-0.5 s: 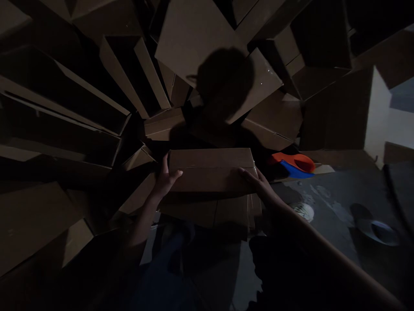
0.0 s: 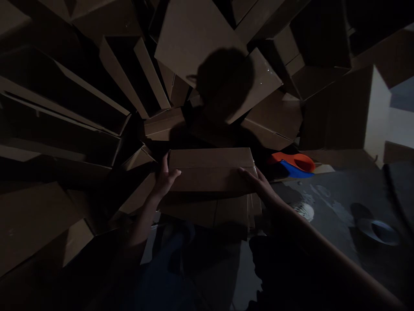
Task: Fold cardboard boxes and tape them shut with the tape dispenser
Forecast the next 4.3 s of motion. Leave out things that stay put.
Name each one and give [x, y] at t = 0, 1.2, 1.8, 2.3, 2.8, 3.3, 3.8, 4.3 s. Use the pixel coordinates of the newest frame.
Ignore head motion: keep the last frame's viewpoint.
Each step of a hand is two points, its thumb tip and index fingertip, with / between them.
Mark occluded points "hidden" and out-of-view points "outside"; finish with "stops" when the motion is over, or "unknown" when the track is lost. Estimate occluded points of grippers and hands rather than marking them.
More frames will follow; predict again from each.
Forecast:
left hand: [179, 169]/[171, 150] [186, 170]/[171, 150] [183, 170]/[171, 150] [186, 167]/[171, 150] [184, 166]/[171, 151] [179, 166]/[170, 152] [182, 159]/[172, 151] unknown

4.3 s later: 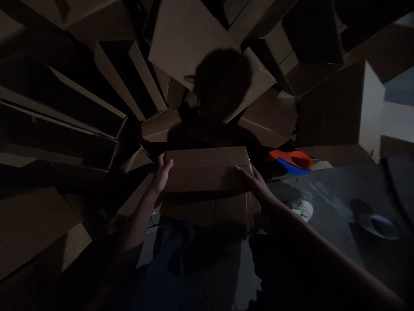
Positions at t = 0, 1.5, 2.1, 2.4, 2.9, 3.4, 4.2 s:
right hand: [235, 167]/[234, 161] [236, 166]/[235, 159] [236, 165]/[234, 159] [236, 166]/[234, 158] [236, 166]/[234, 158] [235, 166]/[235, 158] [244, 160]/[235, 157]

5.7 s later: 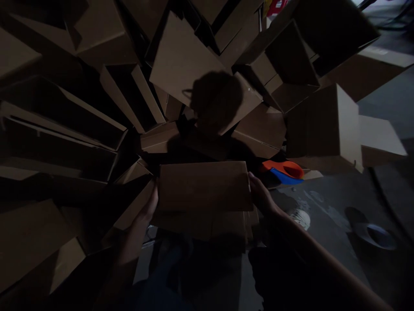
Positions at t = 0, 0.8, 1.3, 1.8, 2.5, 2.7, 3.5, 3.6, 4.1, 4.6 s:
taped brown cardboard box: [204, 187] [199, 195] hidden hidden hidden hidden hidden hidden hidden hidden
foldable brown cardboard box: [202, 226] [202, 226] [202, 226] [202, 226] [202, 226] [202, 226] [202, 226] [202, 226] [194, 209] [211, 204]
right hand: [248, 172]/[234, 171] [237, 184]/[235, 191] unknown

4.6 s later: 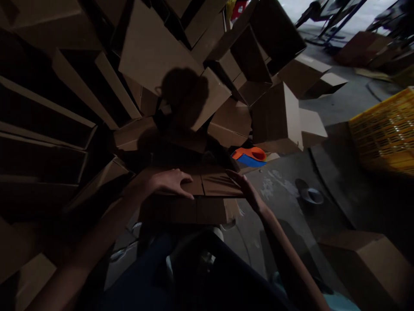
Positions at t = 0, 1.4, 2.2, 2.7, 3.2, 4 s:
foldable brown cardboard box: [194, 184] [192, 195] [191, 195] [191, 185] [189, 186] [203, 203]
left hand: [193, 200]/[193, 182] [206, 179]/[197, 184] [190, 170]/[185, 173] [174, 144]/[170, 151] [164, 154]/[160, 135] [164, 164]/[166, 153]
right hand: [241, 177]/[227, 172] [212, 171]/[236, 153] [217, 183]/[241, 154] [209, 183]/[204, 165] [210, 178]/[203, 165] [197, 175]/[188, 153]

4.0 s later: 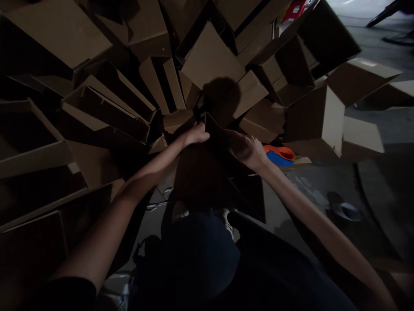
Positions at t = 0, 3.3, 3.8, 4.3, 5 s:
foldable brown cardboard box: [230, 171] [226, 161] [223, 162] [224, 162] [221, 165]
left hand: [206, 136]/[207, 131] [211, 160]/[199, 147] [217, 164]/[201, 149] [207, 148]/[201, 155] [197, 155]/[191, 145]
right hand: [231, 146]/[226, 131] [255, 149]/[256, 149] [249, 150]/[252, 140] [257, 150]/[252, 145] [245, 156]/[248, 146]

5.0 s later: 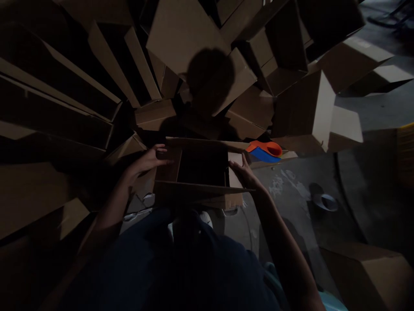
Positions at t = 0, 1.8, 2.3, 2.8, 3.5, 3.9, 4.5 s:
left hand: [173, 161]/[167, 147] [179, 164]/[176, 152] [178, 165]/[175, 153] [178, 165]/[175, 152] [175, 163]/[170, 153] [181, 163]/[175, 172] [186, 192]/[184, 193]

